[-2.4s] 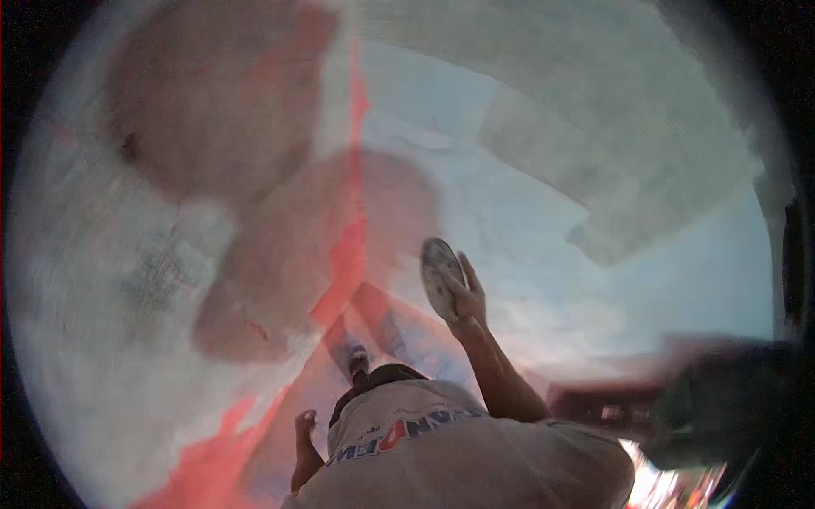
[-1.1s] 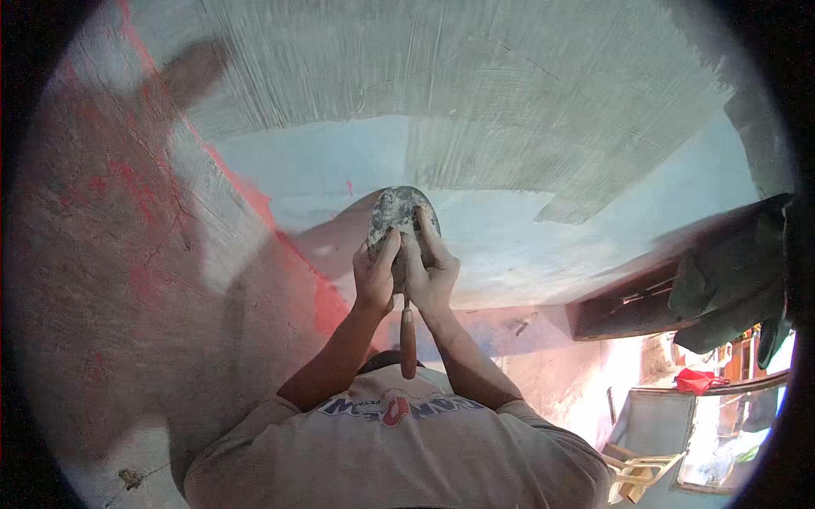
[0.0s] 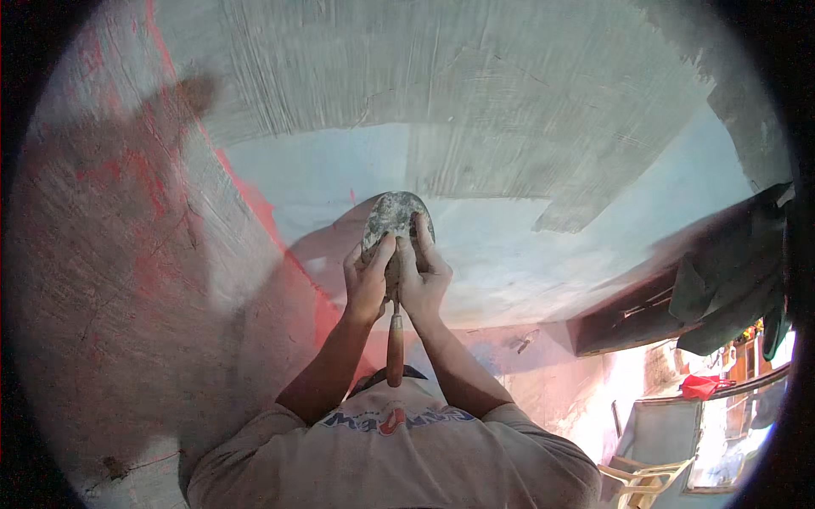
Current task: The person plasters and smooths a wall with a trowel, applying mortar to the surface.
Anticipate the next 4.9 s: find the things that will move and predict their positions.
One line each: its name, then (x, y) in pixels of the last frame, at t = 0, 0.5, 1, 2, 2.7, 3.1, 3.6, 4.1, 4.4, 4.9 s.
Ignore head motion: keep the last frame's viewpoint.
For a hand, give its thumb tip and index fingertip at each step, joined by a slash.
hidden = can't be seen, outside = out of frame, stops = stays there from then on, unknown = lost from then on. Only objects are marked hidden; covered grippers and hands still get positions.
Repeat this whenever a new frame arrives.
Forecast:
oval metal trowel with wooden handle: (396, 255) (397, 258) (402, 257) (410, 254) (417, 245) (419, 245) (417, 261) (416, 252) (423, 243) (419, 251)
left hand: (388, 236)/(393, 231) (391, 241)/(396, 236) (396, 239)/(400, 234) (401, 246)/(400, 230) (403, 244)/(398, 222) (396, 248)/(381, 206) (401, 241)/(396, 204) (400, 232)/(399, 194) (406, 226)/(402, 189) (416, 235)/(407, 204)
right hand: (403, 242)/(420, 217) (406, 246)/(423, 221) (412, 245)/(429, 219) (418, 247)/(431, 218) (436, 243)/(440, 207) (438, 244)/(441, 207) (438, 240)/(444, 204) (436, 230)/(442, 194) (442, 227)/(449, 189) (433, 230)/(440, 199)

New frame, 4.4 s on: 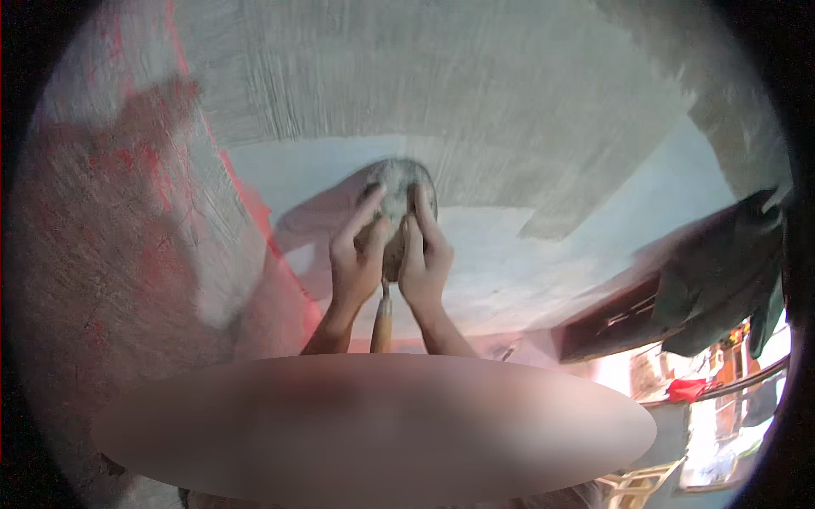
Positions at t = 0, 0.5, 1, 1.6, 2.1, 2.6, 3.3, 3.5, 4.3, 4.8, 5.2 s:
oval metal trowel with wooden handle: (395, 232) (393, 241) (393, 249) (389, 250) (390, 251) (391, 220) (392, 224) (392, 215) (387, 241) (368, 306) (363, 303)
left hand: (380, 216)/(377, 184) (390, 227)/(383, 199) (388, 233)/(387, 208) (384, 227)/(383, 203) (386, 225)/(383, 203) (384, 209)/(382, 185) (387, 199)/(385, 173) (388, 197)/(384, 170) (385, 220)/(383, 199) (358, 300)/(352, 279) (353, 296)/(348, 275)
right hand: (412, 217)/(419, 185) (405, 222)/(412, 195) (405, 223)/(414, 202) (399, 217)/(410, 198) (398, 215)/(408, 194) (401, 199)/(411, 177) (402, 184)/(413, 163) (403, 185)/(415, 161) (398, 209)/(407, 190) (422, 206)/(455, 157) (417, 200)/(416, 159)

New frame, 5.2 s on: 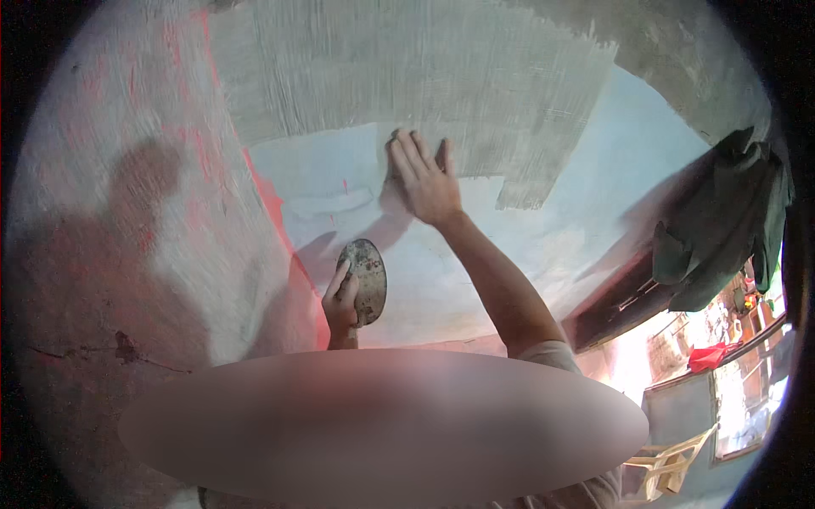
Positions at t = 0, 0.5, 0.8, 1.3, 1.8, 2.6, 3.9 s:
oval metal trowel with wooden handle: (363, 285) (365, 272) (377, 247) (377, 241) stops
left hand: (353, 279)/(347, 262) (355, 267)/(349, 247) (366, 240)/(360, 216) (369, 230)/(361, 208) (370, 227)/(364, 207) (374, 229)/(367, 209) (369, 215)/(363, 195)
right hand: (398, 183)/(389, 146) (408, 235)/(408, 199) (384, 244)/(407, 213) (380, 229)/(390, 206) (382, 225)/(391, 204) (385, 226)/(394, 204) (380, 212)/(393, 190)

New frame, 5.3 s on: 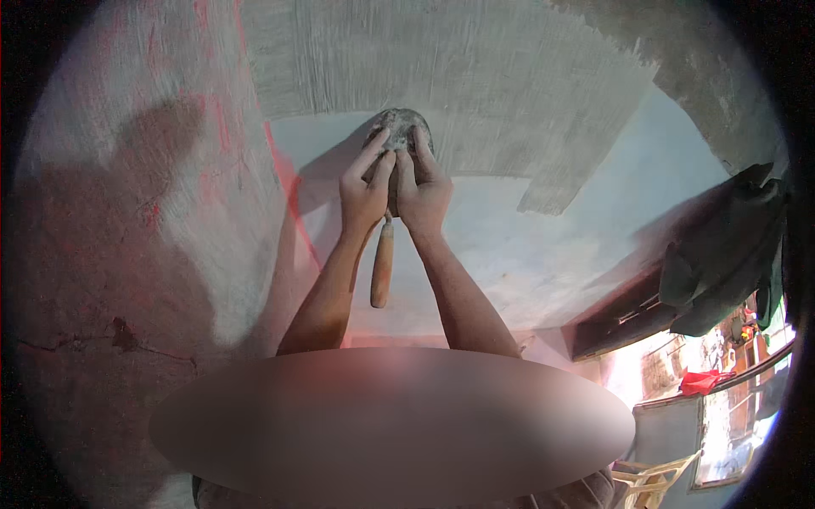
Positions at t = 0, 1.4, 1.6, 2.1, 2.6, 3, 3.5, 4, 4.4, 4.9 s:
oval metal trowel with wooden handle: (395, 174) (401, 226) (401, 197) (401, 170) (398, 228) stops
left hand: (388, 169)/(386, 147) (398, 199)/(395, 180) (397, 195)/(396, 176) (395, 157)/(395, 137) (391, 217)/(387, 196) (386, 217)/(365, 190) (387, 216)/(372, 191) stops
right hand: (404, 168)/(419, 145) (409, 196)/(424, 173) (411, 194)/(423, 173) (411, 154)/(428, 131) (406, 208)/(404, 209) (406, 206)/(406, 214) stops

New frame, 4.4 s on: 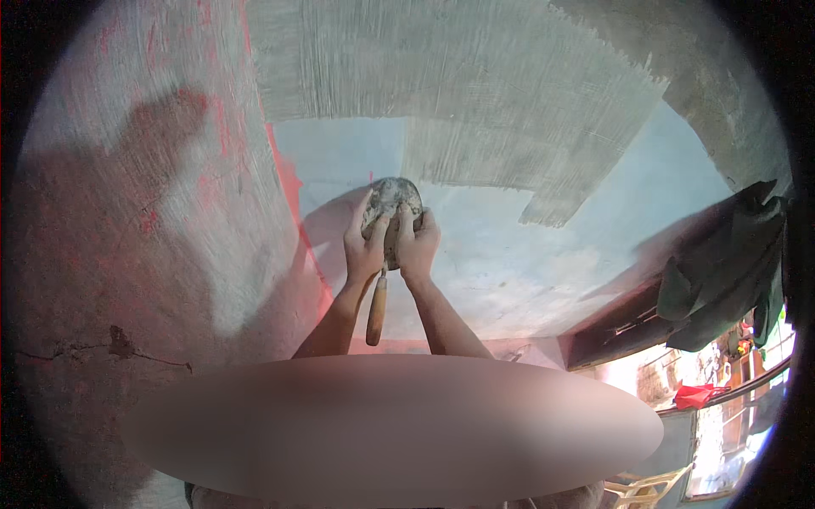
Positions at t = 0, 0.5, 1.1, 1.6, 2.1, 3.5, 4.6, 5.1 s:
oval metal trowel with wooden handle: (391, 230) (391, 231) (391, 227) (392, 226) (394, 188) (390, 245) (389, 236) (388, 233)
left hand: (385, 217)/(372, 192) (384, 216)/(370, 192) (386, 216)/(372, 188) (384, 200)/(371, 174) (385, 183)/(370, 155) (389, 217)/(377, 201) (385, 221)/(379, 210) (384, 218)/(377, 208)
right hand: (405, 207)/(405, 217) (404, 207)/(406, 220) (406, 205)/(405, 216) (408, 191)/(408, 199) (411, 174)/(411, 178) (404, 214)/(405, 220) (398, 212)/(400, 211) (398, 211)/(400, 210)

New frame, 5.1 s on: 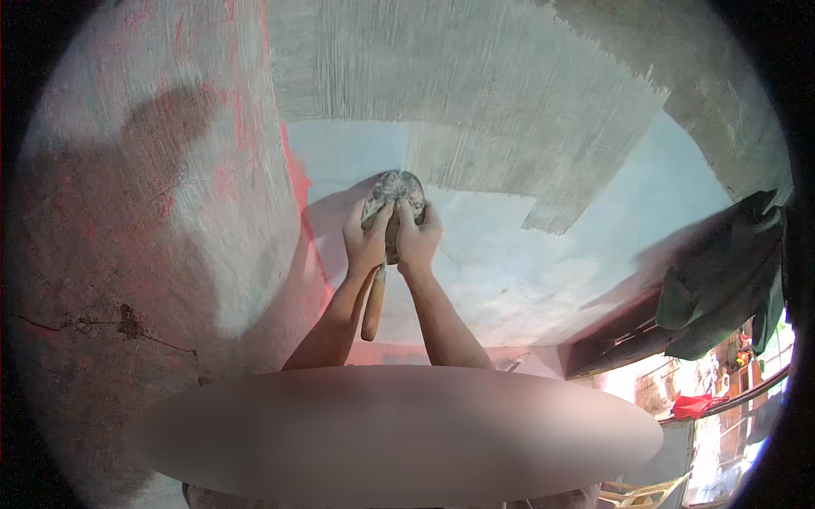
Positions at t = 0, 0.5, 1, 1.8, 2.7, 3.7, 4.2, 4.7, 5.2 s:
oval metal trowel with wooden handle: (392, 225) (394, 229) (394, 208) (391, 212) (388, 214) (463, 307) (510, 374) (519, 378) (512, 388)
left hand: (389, 210)/(383, 200) (390, 202)/(383, 194) (389, 198)/(384, 188) (388, 181)/(381, 171) (385, 193)/(377, 182) (390, 230)/(385, 213) (446, 175)/(441, 143) (485, 189)/(503, 159) (517, 203)/(540, 184)
right hand: (404, 203)/(405, 203) (405, 198)/(407, 195) (405, 194)/(407, 192) (404, 175)/(408, 173) (400, 188)/(404, 189) (476, 293)/(474, 292) (521, 367)/(520, 367) (533, 373)/(531, 374) (529, 374)/(521, 372)

